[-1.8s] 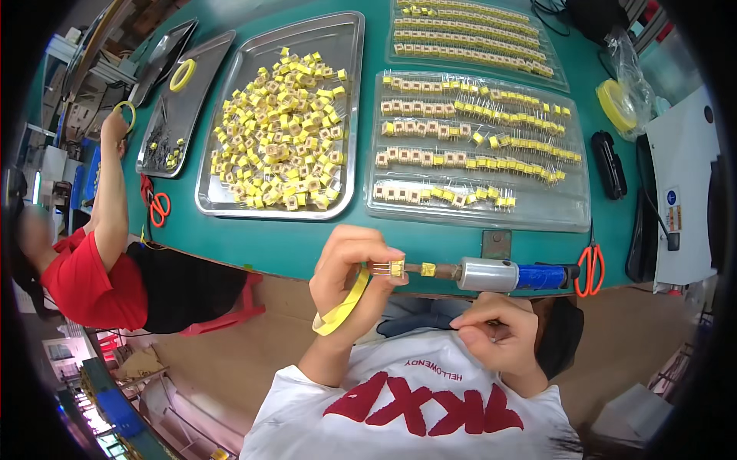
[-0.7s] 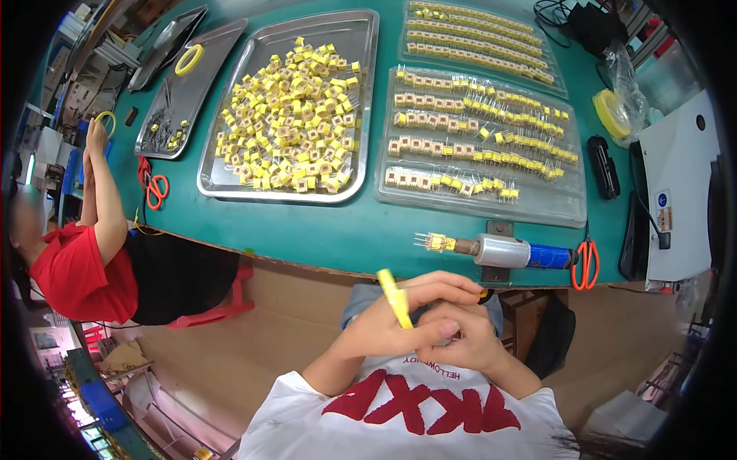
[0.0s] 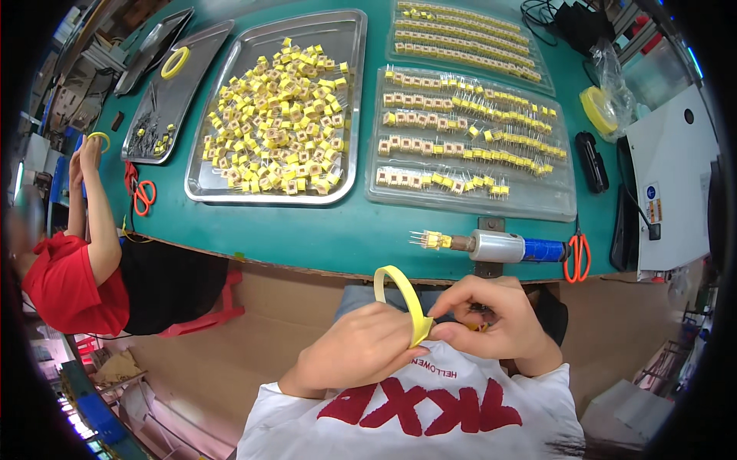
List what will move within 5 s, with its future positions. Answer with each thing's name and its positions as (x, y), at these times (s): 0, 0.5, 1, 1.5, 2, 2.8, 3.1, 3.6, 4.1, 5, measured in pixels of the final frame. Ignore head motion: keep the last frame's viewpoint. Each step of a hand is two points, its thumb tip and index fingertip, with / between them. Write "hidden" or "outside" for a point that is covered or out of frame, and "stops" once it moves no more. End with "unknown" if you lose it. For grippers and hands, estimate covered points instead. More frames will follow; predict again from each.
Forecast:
yellow tape roll: (401, 304) (416, 280) (414, 255) (415, 245) (419, 258) (422, 257) (419, 252) (419, 256) (413, 275) (424, 245)
black thread snips: (478, 310) (471, 300) (481, 212) (460, 204) (511, 252) (503, 247) (490, 250) (572, 241) (566, 308) (632, 240)
black crank handle of winder: (568, 252) hidden hidden hidden hidden hidden hidden hidden (549, 286) (588, 231)
left hand: (421, 351)/(426, 328) (429, 313)/(447, 310) (430, 292)/(452, 315) (425, 281)/(450, 307) (432, 283)/(454, 301) (434, 283)/(459, 297) (436, 278)/(462, 292) (426, 290)/(429, 313) (414, 307)/(423, 314) (421, 268)/(429, 292)
right hand: (437, 331)/(441, 310) (443, 310)/(446, 290) (451, 243)/(460, 233) (434, 243)/(453, 245) (479, 277)/(452, 240) (459, 266)/(451, 239) (451, 262)/(453, 239) (520, 226)/(520, 212) (568, 292)/(559, 286) (610, 238)/(614, 221)

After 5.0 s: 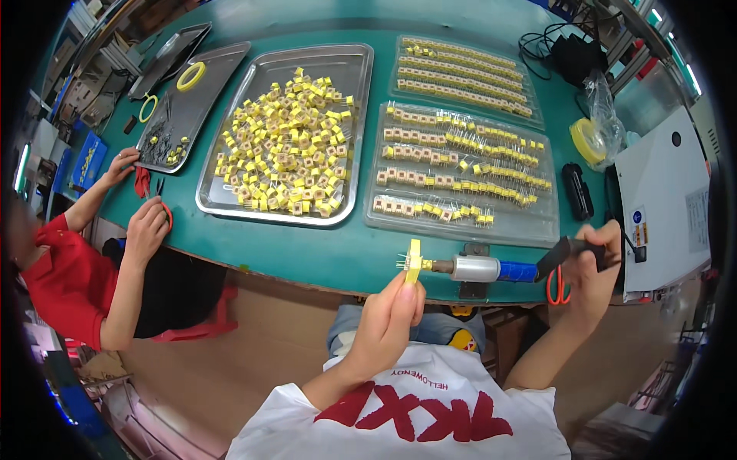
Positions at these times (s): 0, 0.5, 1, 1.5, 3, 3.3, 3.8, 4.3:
yellow tape roll: (412, 264) (415, 263) (413, 256) (402, 309) (427, 274) (428, 270) (416, 266) (390, 264)
black thread snips: (607, 260) hidden hidden hidden hidden hidden (435, 290) (453, 296)
black crank handle of winder: (564, 253) (567, 265) (548, 311) (558, 295) (553, 295) hidden hidden hidden
left hand: (409, 284)/(416, 307) (411, 287)/(418, 309) (412, 276)/(416, 295) (400, 350)/(407, 352) (408, 283)/(428, 308) (408, 278)/(447, 311) (403, 288)/(423, 320) (385, 290)/(402, 314)
right hand: (585, 258)/(591, 244) (581, 283)/(589, 261) (548, 341)/(559, 310) (606, 291)/(596, 289) (549, 294)/(555, 305) (547, 252)/(559, 244) (468, 296)/(453, 277) (476, 304)/(471, 282)

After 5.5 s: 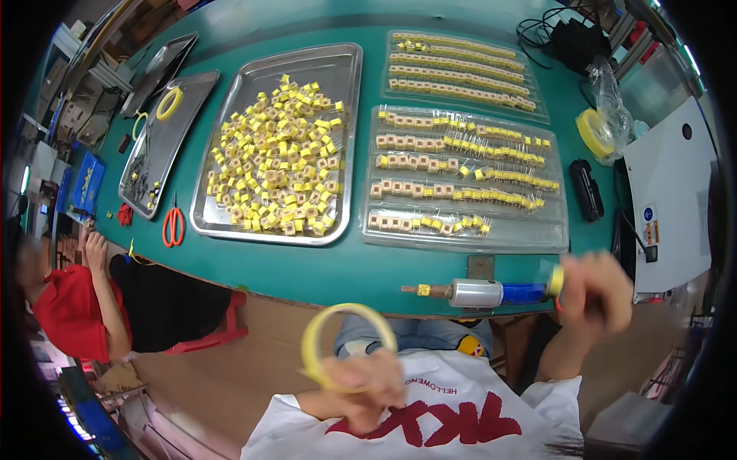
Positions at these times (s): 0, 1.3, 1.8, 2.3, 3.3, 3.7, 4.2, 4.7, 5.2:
yellow tape roll: (348, 347) (384, 336) (377, 330) (384, 320) (382, 318) (376, 324) (367, 326) (378, 311) (400, 325)
small yellow transformer with pins: (555, 279) (443, 367) (436, 363) (430, 360) (431, 360) (433, 362) (432, 358) (434, 356) (427, 373)
black thread snips: (594, 306) (474, 351) (469, 349) (465, 347) (463, 342) (462, 344) (461, 349) (470, 367) (490, 362)
left hand: (359, 424)/(357, 386) (437, 361)/(443, 353) (433, 357)/(438, 348) (432, 358)/(435, 345) (431, 359)/(432, 344) (430, 358)/(432, 345) (430, 354)/(428, 345) (433, 370)/(420, 333) (425, 379)/(432, 359)
right hand: (552, 272)/(553, 266) (448, 372)/(443, 347) (444, 366)/(437, 344) (443, 368)/(437, 333) (438, 369)/(428, 329) (441, 371)/(431, 330) (438, 369)/(432, 327) (430, 372)/(436, 346) (440, 380)/(437, 362)

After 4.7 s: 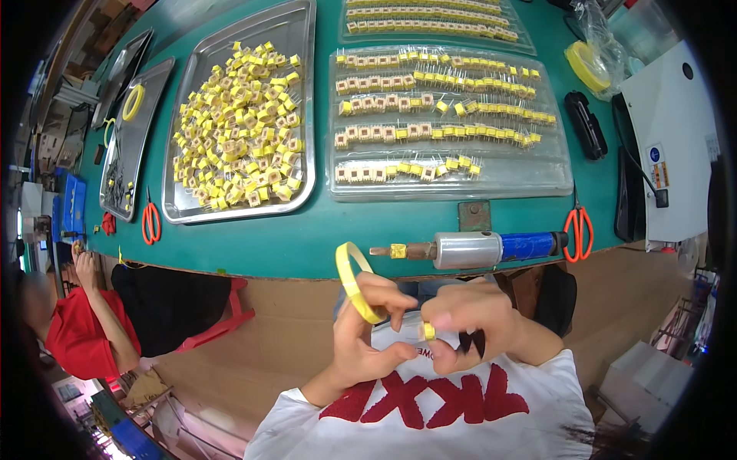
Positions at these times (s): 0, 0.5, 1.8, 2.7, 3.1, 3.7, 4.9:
yellow tape roll: (358, 282) (385, 296) (357, 296) (350, 289) (346, 295) (339, 297) (322, 229)
small yellow transformer with pins: (426, 331) (420, 351) (418, 345) (417, 329) (419, 333) (415, 333) (367, 249)
black thread snips: (471, 342) (493, 334) (475, 325) (474, 330) (475, 338) (468, 321) (484, 310)
left hand: (429, 345)/(409, 302) (421, 356)/(426, 333) (422, 338)/(415, 327) (416, 328)/(408, 312) (419, 329)/(408, 314) (414, 327)/(406, 314) (381, 253)/(373, 237)
right hand: (426, 347)/(426, 320) (437, 358)/(431, 339) (436, 347)/(420, 322) (424, 345)/(417, 312) (424, 340)/(422, 313) (425, 339)/(416, 316) (440, 335)/(435, 299)

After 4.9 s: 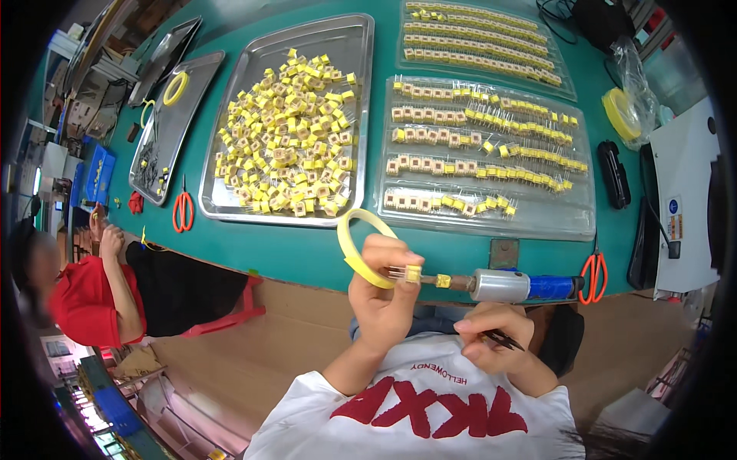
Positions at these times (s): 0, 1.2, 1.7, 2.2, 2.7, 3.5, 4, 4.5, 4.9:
yellow tape roll: (367, 248) (382, 288) (395, 307) (423, 289) (428, 277) (432, 305) (439, 283) (438, 278) (435, 274)
small yellow transformer with pins: (411, 274) (428, 280) (428, 280) (428, 280) (428, 280) (432, 292) (432, 287) stops
black thread snips: (502, 339) (491, 342) (474, 363) (475, 331) (486, 238) (464, 231) (500, 269) (494, 281) (487, 253)
left hand: (419, 278)/(413, 262) (420, 325)/(428, 295) (429, 348)/(435, 329) (431, 322)/(456, 306) (429, 302)/(459, 324) (432, 316)/(457, 332) (434, 310)/(462, 323) (436, 305)/(471, 298) (435, 294)/(460, 324)
right hand: (460, 358)/(460, 325) (448, 330)/(444, 305) (434, 343)/(427, 326) (446, 311)/(445, 301) (449, 268)/(457, 259) (432, 275)/(442, 281) (459, 300)/(438, 271) (465, 297)/(444, 276) (452, 291)/(445, 277)

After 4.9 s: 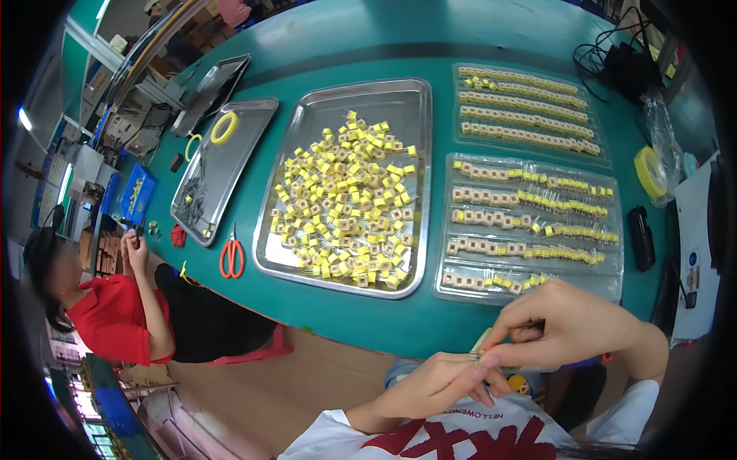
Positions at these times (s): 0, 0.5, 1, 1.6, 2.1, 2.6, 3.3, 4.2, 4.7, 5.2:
yellow tape roll: (481, 344) (476, 355) (482, 339) (463, 352) (461, 370) (466, 364) (474, 336) (476, 335) (476, 324) (478, 338)
black thread snips: (530, 331) (528, 319) (526, 341) (606, 348) hidden hidden hidden hidden hidden (635, 363)
black crank handle of winder: hidden hidden hidden (593, 348) (593, 343) (590, 382) (591, 379) (600, 308) (593, 379) (595, 358)
left hand: (481, 361)/(498, 385) (480, 367)/(498, 386) (481, 361)/(500, 378) (468, 382)/(472, 388) (456, 399)/(460, 404) (457, 390)/(459, 401) (468, 359)/(472, 378) (470, 358)/(476, 373) (471, 348)/(478, 358) (454, 350)/(480, 364)
right hand: (499, 363)/(493, 349) (494, 363)/(487, 352) (496, 364)/(487, 352) (599, 330)/(601, 317) (589, 334)/(587, 329) (608, 389)/(606, 376) (589, 401)/(607, 377) (612, 303)/(613, 297) (595, 401)/(609, 377) (612, 338)/(632, 341)

